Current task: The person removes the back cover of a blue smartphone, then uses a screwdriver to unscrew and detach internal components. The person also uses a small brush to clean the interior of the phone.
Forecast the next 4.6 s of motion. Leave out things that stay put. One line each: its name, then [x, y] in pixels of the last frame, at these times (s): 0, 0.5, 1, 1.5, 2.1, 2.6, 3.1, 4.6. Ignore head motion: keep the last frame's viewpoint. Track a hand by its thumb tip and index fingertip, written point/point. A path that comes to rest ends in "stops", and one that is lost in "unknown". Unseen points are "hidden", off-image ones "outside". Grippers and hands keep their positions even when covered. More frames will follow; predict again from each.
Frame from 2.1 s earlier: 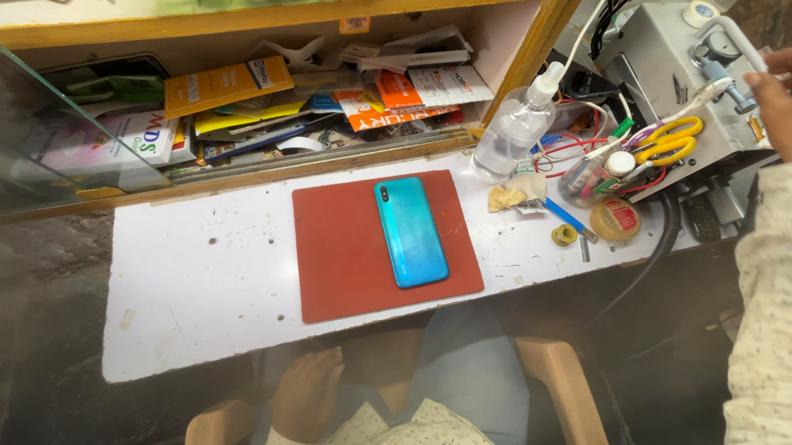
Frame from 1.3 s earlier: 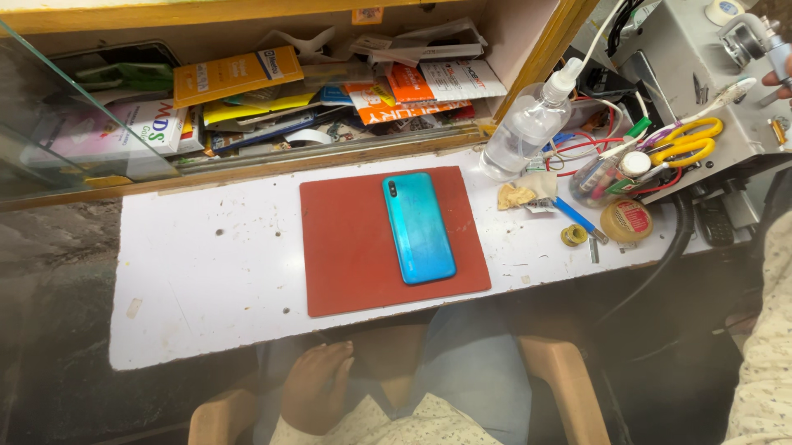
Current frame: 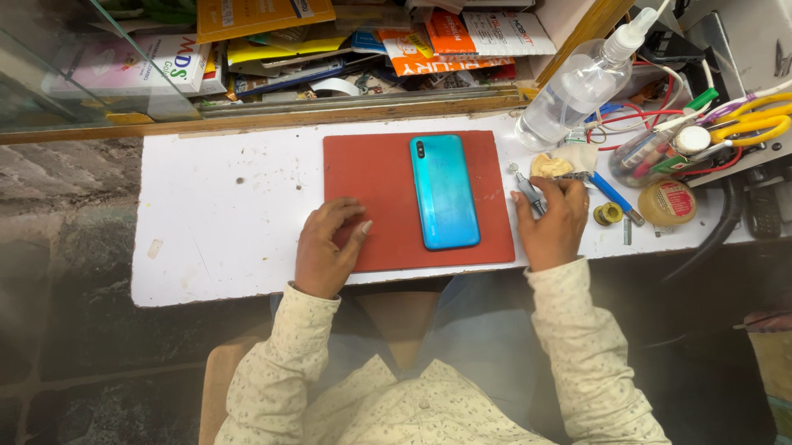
smartphone body: [444, 193] [439, 190] [434, 193] [429, 189] [435, 194] [447, 178] [445, 184] [437, 195]
blue phone back cover: [444, 193] [439, 190] [435, 190] [429, 187] [435, 193] [447, 178] [445, 184] [437, 195]
left hand: [368, 226]/[362, 211] [375, 215]/[366, 201] [402, 166]/[400, 138] [404, 174]/[397, 137] [404, 177]/[385, 139] [412, 180]/[423, 168] [410, 186]/[415, 177] [414, 203]/[415, 189]
right hand: [512, 197]/[531, 180] [423, 231]/[451, 187] [455, 227]/[448, 186] [451, 225]/[442, 187] [449, 227]/[447, 187] [485, 190]/[464, 168] [485, 201]/[461, 178] [470, 214]/[451, 192]

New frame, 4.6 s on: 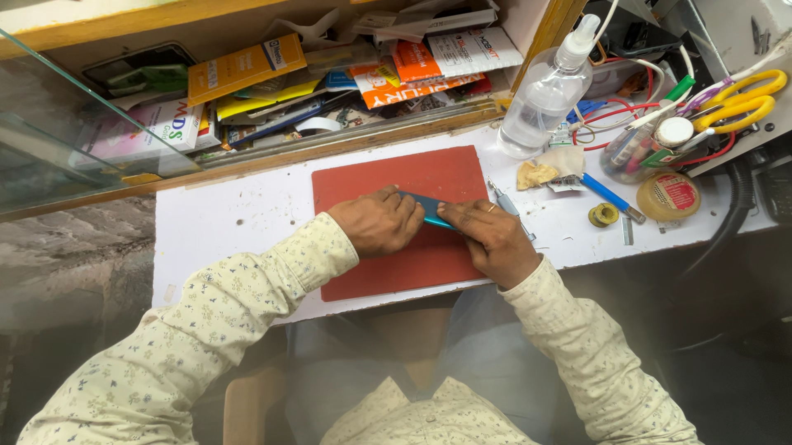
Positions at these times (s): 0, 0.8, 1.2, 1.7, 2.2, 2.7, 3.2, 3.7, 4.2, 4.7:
smartphone body: [431, 213] [420, 197] [422, 186] [409, 174] [407, 177] [403, 178] [399, 179] [398, 177] [407, 189] [408, 186]
blue phone back cover: [431, 213] [420, 197] [422, 186] [407, 171] [405, 174] [402, 177] [398, 177] [397, 175] [413, 171] [408, 183]
left hand: [410, 223]/[410, 209] [423, 205]/[374, 155] [440, 196]/[367, 137] [444, 189]/[379, 134] [440, 189]/[386, 143] [437, 190]/[384, 146] [441, 198]/[385, 150] [426, 186]/[385, 148] [439, 204]/[387, 150] [416, 187]/[390, 150]
right hand: [466, 228]/[443, 209] [454, 222]/[444, 201] [434, 195]/[434, 170] [423, 188]/[412, 169] [423, 193]/[415, 173] [417, 191]/[411, 173] [422, 199]/[409, 175] [415, 196]/[407, 175] [420, 187]/[423, 172] [388, 203]/[400, 191]

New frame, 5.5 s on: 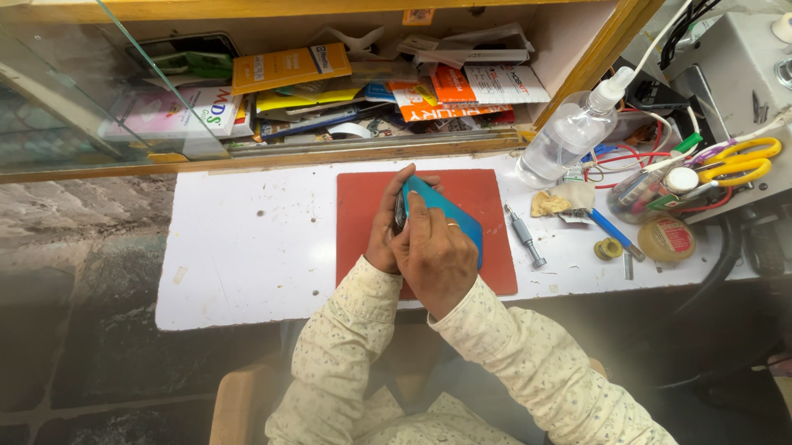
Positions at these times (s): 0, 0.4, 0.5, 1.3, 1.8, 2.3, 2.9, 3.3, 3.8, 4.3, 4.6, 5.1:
smartphone body: [437, 213] [438, 212] [438, 211] [415, 208] [428, 212] [422, 217] [433, 224] [448, 219] [454, 213] stops
blue phone back cover: [442, 210] [443, 210] [444, 209] [417, 202] [430, 207] [422, 216] [433, 224] [448, 218] [454, 213] stops
left hand: [423, 221]/[412, 167] [422, 216]/[408, 165] [422, 216]/[409, 164] [441, 231]/[393, 167] [447, 245]/[394, 169] [407, 236]/[387, 166] [434, 260]/[424, 196] [444, 251]/[436, 193] [423, 234]/[431, 213] [411, 231]/[421, 215] [411, 229]/[418, 217] [416, 231]/[414, 222]
right hand: [412, 221]/[416, 191] [414, 221]/[417, 190] [414, 221]/[418, 192] [412, 198]/[412, 176] [432, 246]/[429, 180] [439, 254]/[443, 180] [453, 251]/[439, 193] [467, 240]/[474, 190] [476, 216]/[492, 191] stops

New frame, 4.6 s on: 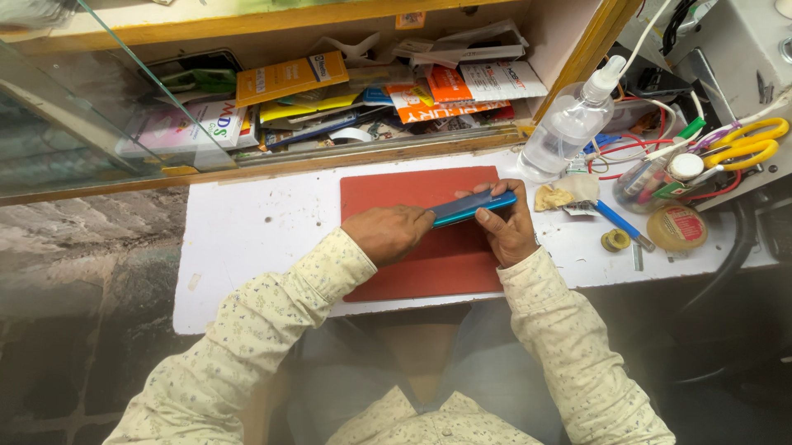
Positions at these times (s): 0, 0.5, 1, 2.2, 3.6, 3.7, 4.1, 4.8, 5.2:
smartphone body: [458, 210] [457, 210] [463, 207] [466, 205] [419, 210] [416, 211] [411, 210] stops
blue phone back cover: [458, 210] [458, 210] [463, 207] [466, 205] [419, 209] [416, 209] [410, 208] [412, 209] [416, 214]
left hand: [417, 229]/[423, 217] [421, 231]/[419, 221] [436, 221]/[434, 216] [444, 218]/[440, 213] [334, 187]/[379, 150] [329, 194]/[377, 150] [345, 194]/[403, 155] [355, 187]/[408, 155] [352, 184]/[402, 159]
right hand: [478, 212]/[496, 191] [475, 214]/[493, 192] [472, 213]/[490, 193] [463, 214]/[487, 190] [477, 236]/[458, 225] [480, 234]/[459, 224] [387, 148]/[406, 151] [390, 137]/[406, 152] [376, 165]/[389, 169]

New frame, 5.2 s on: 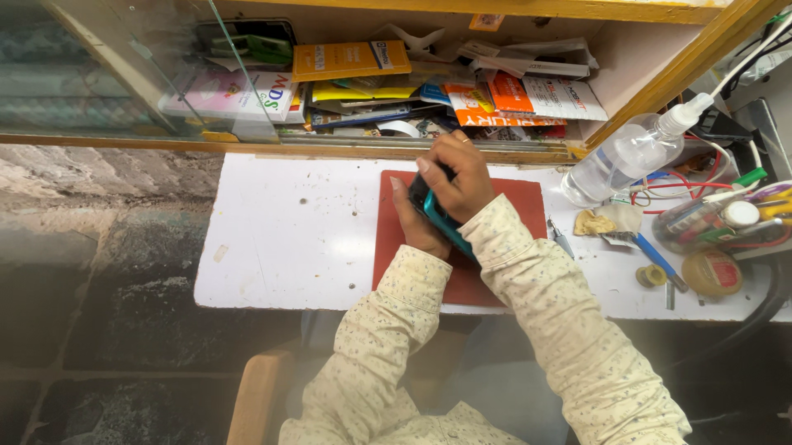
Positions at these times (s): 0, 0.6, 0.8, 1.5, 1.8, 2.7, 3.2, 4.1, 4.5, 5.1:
smartphone body: [438, 214] [450, 226] [447, 236] [450, 244] stops
blue phone back cover: [447, 219] [462, 228] [462, 238] [506, 219] [541, 208] [308, 210] stops
gray precision screwdriver: [562, 244] [562, 244] [562, 244] [562, 244] [562, 244] [562, 244] [561, 251] [557, 283] [544, 275] [530, 267]
left hand: [387, 177]/[439, 160] [394, 195]/[425, 174] [393, 213]/[410, 191] [415, 268]/[400, 206] [422, 277]/[403, 211] [295, 209]/[287, 200] [310, 228]/[295, 215] [471, 295]/[474, 264] stops
right hand: [418, 163]/[429, 168] [473, 276]/[481, 211] [482, 278]/[480, 215] [519, 272]/[523, 216] [569, 241]/[524, 211] [539, 251]/[546, 238] [548, 259]/[565, 243] [553, 295]/[557, 277] [543, 284]/[543, 269] [528, 278]/[525, 252]

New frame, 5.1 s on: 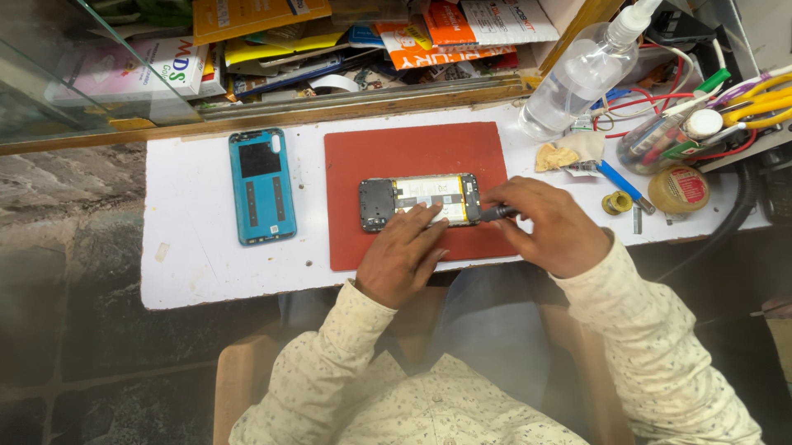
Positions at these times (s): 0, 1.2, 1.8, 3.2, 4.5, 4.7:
gray precision screwdriver: [493, 214] [479, 207] [479, 206] [490, 216] [519, 196] [528, 197]
left hand: [441, 251]/[441, 218] [390, 240]/[380, 192] [387, 242]/[369, 182] [390, 248]/[369, 184] [358, 156]/[349, 158] [348, 156]/[345, 153]
right hand: [497, 225]/[490, 198] [475, 212]/[471, 193] [473, 210]/[473, 187] [505, 225]/[486, 205] [515, 207]/[534, 190] [525, 207]/[544, 189]

